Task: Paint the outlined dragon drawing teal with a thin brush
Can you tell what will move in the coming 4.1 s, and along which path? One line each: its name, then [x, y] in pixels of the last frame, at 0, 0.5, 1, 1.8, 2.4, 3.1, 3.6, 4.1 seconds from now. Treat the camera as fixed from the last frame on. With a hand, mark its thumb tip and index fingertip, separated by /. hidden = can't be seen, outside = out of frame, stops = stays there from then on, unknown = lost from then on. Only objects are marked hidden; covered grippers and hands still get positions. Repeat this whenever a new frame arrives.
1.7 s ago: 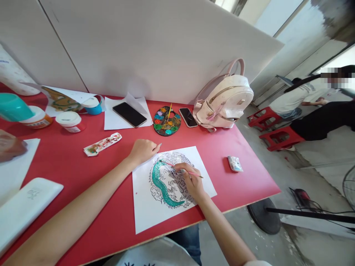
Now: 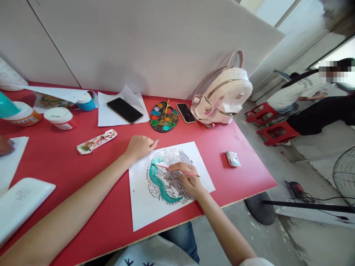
thin pink paintbrush: [177, 171] [178, 173] [178, 171] [182, 166] [182, 167] [187, 152] [182, 140] [182, 145]
right hand: [179, 170]/[166, 173] [180, 171]/[168, 175] [179, 170]/[167, 174] [182, 165]/[170, 171] [182, 164]/[172, 169] [193, 148]/[187, 155] [176, 138]/[175, 149] [173, 144]/[174, 154]

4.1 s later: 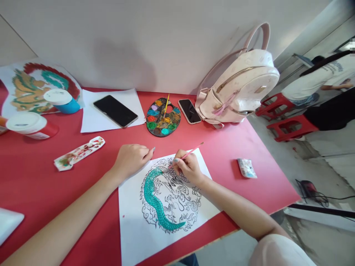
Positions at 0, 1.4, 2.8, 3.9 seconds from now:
thin pink paintbrush: [184, 156] [187, 161] stops
right hand: [173, 156]/[175, 166] [180, 160]/[178, 173] [181, 159]/[178, 172] [183, 160]/[180, 174]

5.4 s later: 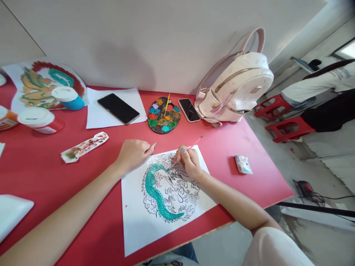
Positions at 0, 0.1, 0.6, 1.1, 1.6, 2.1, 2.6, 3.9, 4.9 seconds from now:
thin pink paintbrush: [185, 152] [185, 152] [184, 152] [181, 151] [182, 151] [180, 153] [184, 153] [180, 170] [175, 173]
right hand: [181, 147]/[176, 163] [178, 149]/[173, 163] [178, 149]/[173, 162] [178, 147]/[175, 160] [178, 149]/[175, 162] [175, 152]/[173, 165] [178, 151]/[172, 165] [170, 170]/[164, 178] [167, 175]/[160, 178]

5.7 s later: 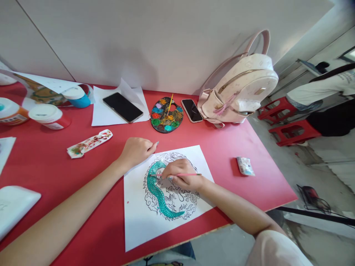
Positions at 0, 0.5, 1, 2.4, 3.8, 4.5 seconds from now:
thin pink paintbrush: [176, 175] [176, 176] [178, 174] [184, 162] [184, 165] [186, 137]
right hand: [166, 176]/[160, 180] [168, 177]/[160, 181] [170, 176]/[161, 182] [175, 163]/[168, 173] [174, 164]/[170, 173] [186, 136]/[178, 135]

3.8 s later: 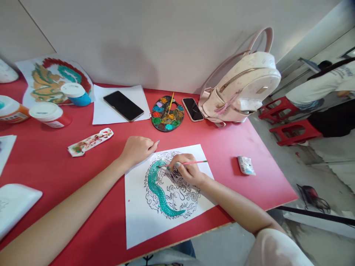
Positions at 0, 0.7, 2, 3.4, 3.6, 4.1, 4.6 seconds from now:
thin pink paintbrush: [185, 164] [187, 135] stops
right hand: [176, 162]/[171, 172] [188, 135]/[179, 134] [187, 136]/[176, 141] stops

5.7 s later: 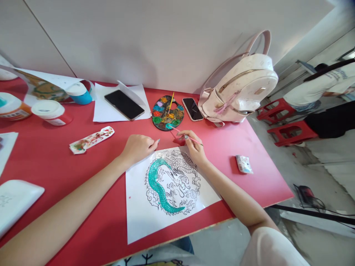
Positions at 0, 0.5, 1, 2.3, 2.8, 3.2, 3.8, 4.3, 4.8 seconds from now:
thin pink paintbrush: [186, 136] [186, 136] [186, 136] [186, 136] [187, 136] [199, 147] [183, 182] [182, 184] [181, 191]
right hand: [185, 135]/[177, 137] [184, 135]/[176, 138] [185, 135]/[176, 138] [184, 136]/[177, 137] [185, 136]/[177, 137] [201, 143]/[192, 152] [173, 182]/[175, 184] [168, 190]/[172, 186] [165, 195]/[172, 190]

